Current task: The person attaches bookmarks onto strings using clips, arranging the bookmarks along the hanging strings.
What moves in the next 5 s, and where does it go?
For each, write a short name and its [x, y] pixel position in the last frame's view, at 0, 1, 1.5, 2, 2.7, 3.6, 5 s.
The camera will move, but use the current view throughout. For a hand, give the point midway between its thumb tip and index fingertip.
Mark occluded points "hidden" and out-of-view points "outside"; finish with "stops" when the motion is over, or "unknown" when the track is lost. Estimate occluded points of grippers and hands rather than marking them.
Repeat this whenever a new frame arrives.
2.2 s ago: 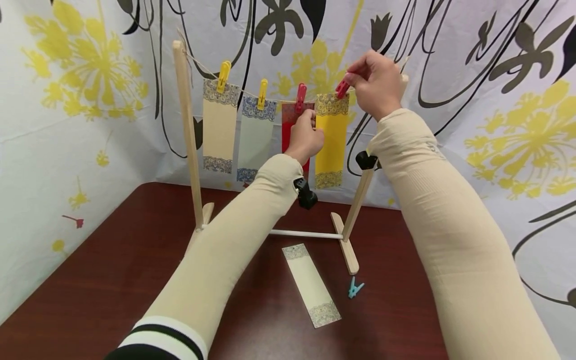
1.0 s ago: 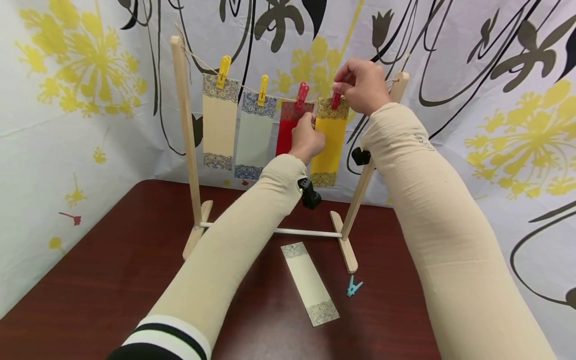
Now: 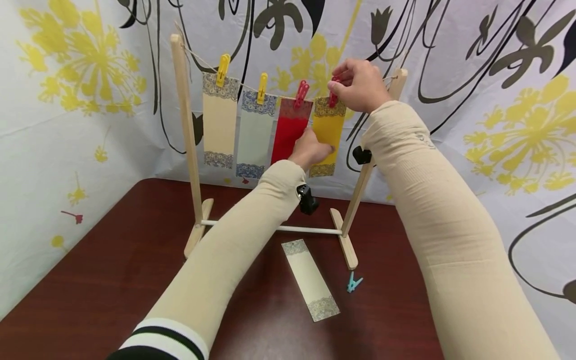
left hand: [327, 137] [327, 167] [325, 176] [313, 188] [299, 200] [291, 233] [298, 250]
right hand: [336, 79] [349, 85] [353, 111] [364, 156] [373, 212] [363, 257] [357, 279]

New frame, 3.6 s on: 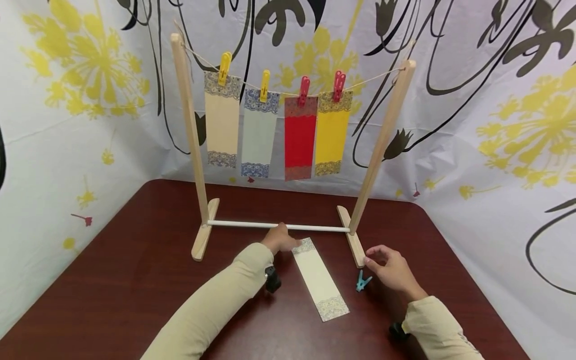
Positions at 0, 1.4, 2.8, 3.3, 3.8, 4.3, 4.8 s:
cream bookmark with patterned ends: [319, 278] [318, 279] [316, 276] [318, 268] [325, 261] [325, 263] [330, 255]
light blue clothespin: [362, 282] [360, 281] [362, 281] [358, 277] [360, 273] [364, 271] [368, 266]
left hand: [298, 232] [305, 249] [303, 245] [307, 234] [320, 235] [327, 229] [331, 228]
right hand: [372, 256] [366, 279] [366, 281] [367, 280] [369, 276] [373, 272] [378, 265]

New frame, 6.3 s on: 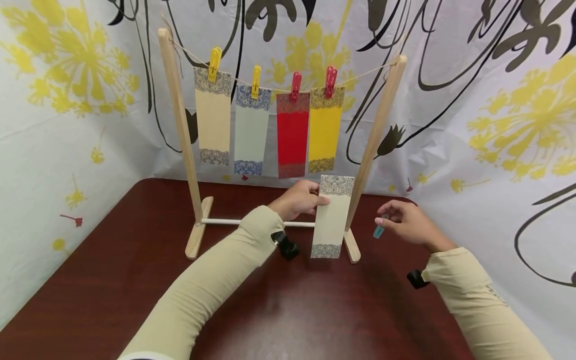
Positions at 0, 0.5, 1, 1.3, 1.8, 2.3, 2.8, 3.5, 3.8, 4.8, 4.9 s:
cream bookmark with patterned ends: [332, 217] [331, 206] [333, 187] [341, 179] [351, 166] [347, 155] [351, 142] [361, 131] [366, 123] [357, 117] [356, 119]
light blue clothespin: [380, 229] [386, 205] [385, 175] [384, 159] [387, 137] [383, 113] [384, 88] [381, 68] [380, 66] [368, 67] [367, 69]
left hand: [334, 202] [333, 191] [332, 175] [339, 166] [346, 156] [342, 132] [347, 129] [353, 117] [355, 112] [348, 108] [347, 110]
right hand: [383, 218] [391, 197] [394, 166] [396, 147] [399, 125] [395, 103] [395, 78] [392, 56] [393, 51] [377, 48] [376, 49]

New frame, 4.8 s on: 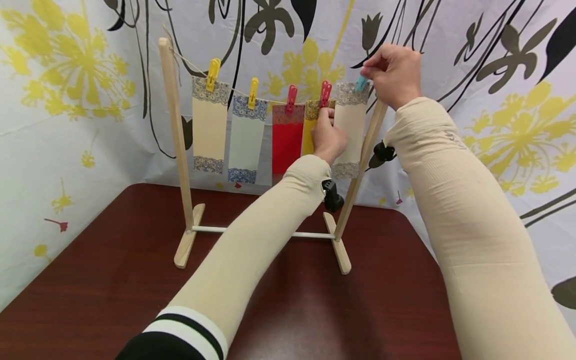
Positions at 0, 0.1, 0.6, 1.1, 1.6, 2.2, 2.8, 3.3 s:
light blue clothespin: [361, 83] [360, 84] [359, 92] [359, 95] [359, 93] stops
left hand: [341, 121] [341, 123] [343, 127] [343, 132] [345, 133] [348, 141] [344, 149] [307, 154]
right hand: [370, 65] [369, 67] [363, 77] [362, 79] [359, 78] [361, 77] [367, 79] [372, 102]

